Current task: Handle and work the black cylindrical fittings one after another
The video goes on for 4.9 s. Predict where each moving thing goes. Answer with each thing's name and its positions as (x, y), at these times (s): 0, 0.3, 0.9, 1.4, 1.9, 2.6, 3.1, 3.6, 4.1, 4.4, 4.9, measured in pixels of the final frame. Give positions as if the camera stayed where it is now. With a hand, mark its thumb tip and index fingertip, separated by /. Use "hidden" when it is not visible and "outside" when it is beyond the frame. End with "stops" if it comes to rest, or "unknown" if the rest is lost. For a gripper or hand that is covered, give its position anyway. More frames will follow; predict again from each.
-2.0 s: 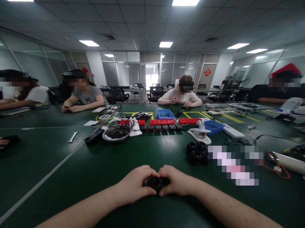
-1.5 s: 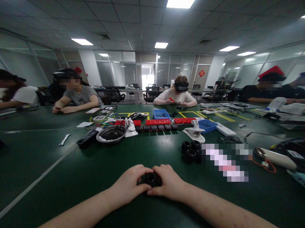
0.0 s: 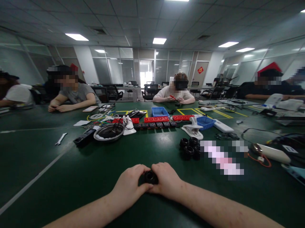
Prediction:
left hand: (149, 185)/(150, 176) (148, 186)/(152, 174) (149, 188)/(151, 178) (148, 190)/(153, 179) (148, 186)/(153, 173) (148, 185)/(148, 176) (149, 188)/(150, 176) (151, 193)/(150, 178) (148, 184)/(150, 172) (147, 188)/(152, 173) (148, 185)/(151, 173)
right hand: (145, 191)/(153, 177) (149, 195)/(149, 179) (144, 197)/(152, 178) (152, 196)/(154, 183) (151, 193)/(150, 179) (145, 194)/(150, 176) (147, 195)/(151, 178) (154, 195)/(153, 182) (152, 192)/(149, 175) (155, 186)/(152, 180) (147, 193)/(152, 175)

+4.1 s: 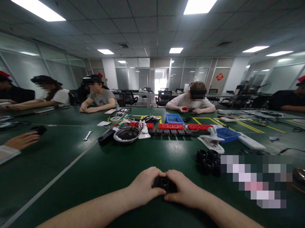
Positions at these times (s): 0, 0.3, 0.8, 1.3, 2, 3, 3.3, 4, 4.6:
left hand: (163, 193)/(166, 180) (162, 197)/(167, 182) (163, 193)/(166, 181) (164, 201)/(167, 186) (165, 200)/(169, 181) (164, 201)/(169, 183) (168, 203)/(162, 184) (165, 199)/(169, 183) (164, 198)/(169, 182)
right hand: (166, 202)/(163, 183) (170, 197)/(167, 189) (161, 201)/(167, 184) (167, 207)/(168, 191) (170, 202)/(165, 190) (170, 203)/(164, 190) (161, 206)/(166, 188) (169, 200)/(169, 192) (168, 204)/(163, 188)

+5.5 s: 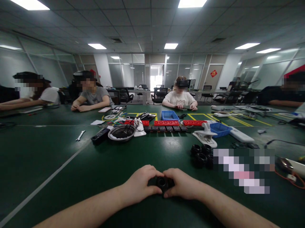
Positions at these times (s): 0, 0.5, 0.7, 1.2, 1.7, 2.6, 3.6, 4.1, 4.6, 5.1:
black threaded cylindrical fitting: (161, 183) (161, 180) (161, 180) (161, 177) (161, 179) (161, 180) (157, 182) (155, 178) (153, 174) (160, 185)
black ring nut: hidden hidden hidden hidden hidden hidden (161, 178) (169, 165) (168, 168) (168, 168)
left hand: (161, 193)/(165, 179) (158, 187)/(164, 175) (159, 188)/(164, 176) (159, 185)/(161, 174) (161, 189)/(164, 176) (161, 189)/(160, 178) (163, 199)/(161, 176) (159, 187)/(155, 175) (155, 185)/(155, 172) (161, 195)/(157, 185)
right hand: (165, 200)/(164, 187) (161, 197)/(159, 178) (166, 191)/(164, 185) (158, 189)/(163, 179) (162, 196)/(163, 183) (158, 194)/(163, 181) (158, 186)/(159, 165) (168, 171)/(164, 158) (170, 174)/(170, 165) (167, 201)/(166, 180)

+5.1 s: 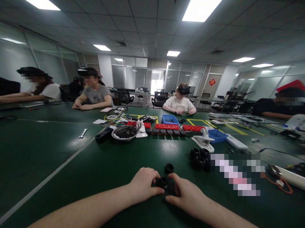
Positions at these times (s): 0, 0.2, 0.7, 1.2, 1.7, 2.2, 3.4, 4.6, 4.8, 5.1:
black threaded cylindrical fitting: (162, 183) (164, 186) (214, 185) (209, 178) (209, 178) (209, 178) hidden hidden hidden hidden
black ring nut: (169, 168) (169, 168) (169, 168) (169, 168) (183, 182) (202, 202) (213, 170) hidden hidden hidden
left hand: (162, 193)/(159, 184) (164, 197)/(161, 187) (165, 198)/(166, 184) (164, 196)/(166, 183) (164, 196)/(164, 183) (164, 195)/(166, 182) (165, 195)/(167, 181) (165, 193)/(166, 171) (165, 193)/(166, 170) unknown
right hand: (169, 198)/(167, 179) (164, 194)/(167, 189) (208, 185)/(213, 187) (216, 186)/(223, 206) (161, 169)/(164, 157) (219, 225)/(196, 207) (213, 176)/(212, 170) (191, 146)/(190, 144) unknown

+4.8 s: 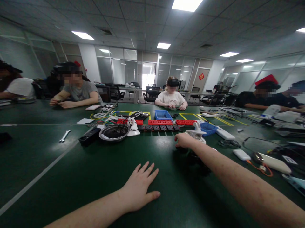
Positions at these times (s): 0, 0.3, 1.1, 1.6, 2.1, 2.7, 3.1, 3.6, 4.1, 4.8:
black cylindrical fitting with collar: hidden hidden (186, 146) (187, 149) (187, 147) (188, 145) (162, 165) (161, 193) (161, 193) (159, 185)

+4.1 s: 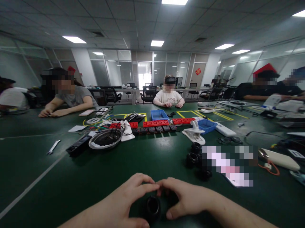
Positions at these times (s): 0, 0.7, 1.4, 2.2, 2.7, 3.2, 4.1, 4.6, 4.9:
black cylindrical fitting with collar: (153, 208) (152, 198) (151, 195) (152, 193) (150, 202) (150, 191) (149, 190) (151, 199) (151, 194)
left hand: outside/(161, 189) (151, 210)/(149, 194) (154, 211)/(153, 190) (154, 211)/(150, 189) (148, 221)/(155, 192) (151, 208)/(150, 186) (149, 207)/(147, 187) (150, 221)/(152, 194) (150, 213)/(150, 190)
right hand: (170, 221)/(155, 192) (146, 220)/(156, 198) (153, 215)/(155, 195) (151, 216)/(158, 197) (160, 218)/(149, 199) (147, 218)/(151, 187) (149, 219)/(150, 188) (152, 224)/(155, 197) (150, 223)/(151, 191)

